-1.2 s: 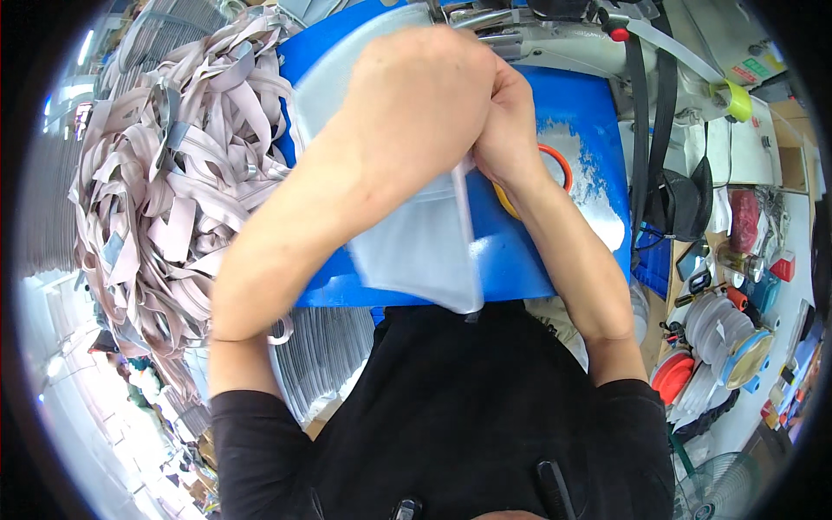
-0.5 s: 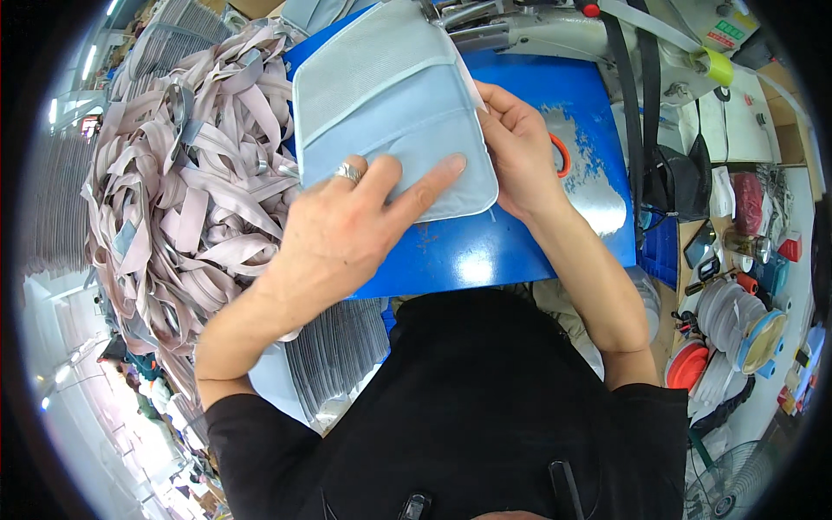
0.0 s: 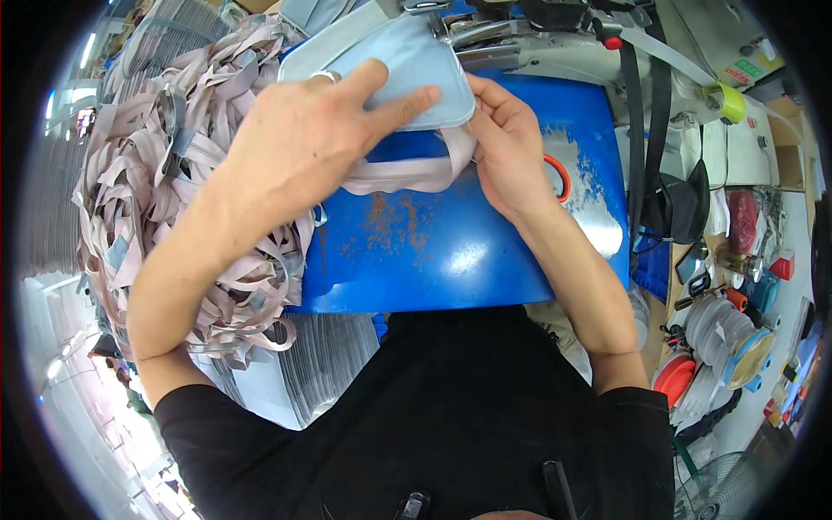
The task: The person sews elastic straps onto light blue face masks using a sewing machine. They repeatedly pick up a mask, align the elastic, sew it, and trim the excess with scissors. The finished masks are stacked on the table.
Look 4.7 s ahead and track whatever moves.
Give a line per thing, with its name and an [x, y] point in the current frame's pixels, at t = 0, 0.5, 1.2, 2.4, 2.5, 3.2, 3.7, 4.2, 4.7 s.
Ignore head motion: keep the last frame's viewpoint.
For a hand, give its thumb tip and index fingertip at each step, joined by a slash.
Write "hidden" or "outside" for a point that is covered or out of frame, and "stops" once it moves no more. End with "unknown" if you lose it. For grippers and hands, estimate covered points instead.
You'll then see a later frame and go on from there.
light blue fabric panel with mesh pocket: [383, 65] [412, 46] [393, 110] [388, 96] [385, 86] [375, 43] [337, 139] [346, 160] [400, 181]
pale pink fabric strap: [422, 173] [430, 146] [472, 131] [466, 176] [461, 164] [417, 93] [423, 97] [370, 227] hidden
left hand: [351, 129]/[440, 93] [375, 79]/[404, 50] [442, 197]/[454, 115] [442, 173]/[480, 141] [439, 155]/[475, 124] [387, 92]/[414, 42] [382, 71]/[428, 52] [397, 74]/[425, 43] [435, 85]/[433, 65]
right hand: [454, 102]/[443, 77] [446, 75]/[437, 63] [473, 156]/[463, 117] [473, 148]/[461, 128] [467, 129]/[454, 112] [447, 56]/[455, 55] [446, 82]/[445, 72] [443, 63]/[442, 64] [448, 63]/[439, 67]

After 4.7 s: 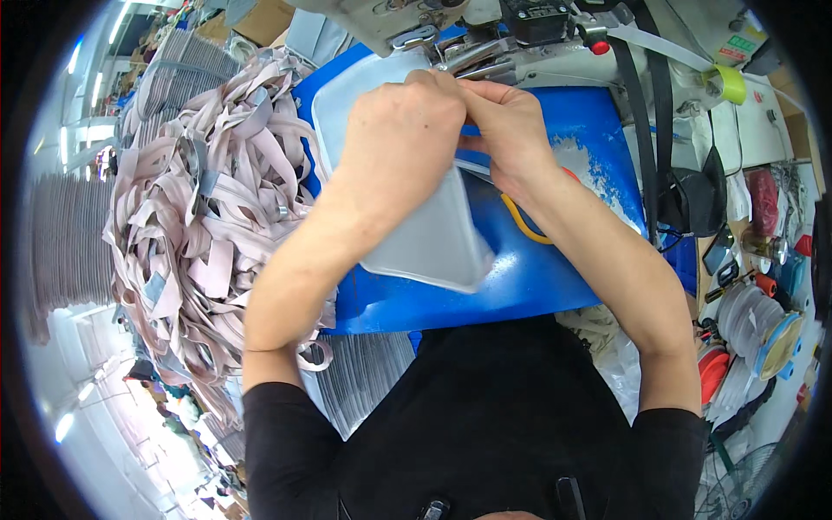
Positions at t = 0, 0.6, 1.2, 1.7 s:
light blue fabric panel with mesh pocket: [416, 208] [446, 202] [420, 170] [392, 170]
left hand: [437, 112]/[433, 93] [435, 152]/[452, 108] [370, 137]/[359, 95] [311, 187]/[295, 151]
right hand: [446, 89]/[439, 93] [471, 130]/[455, 121] [456, 90]/[441, 92] [595, 42]/[558, 54]

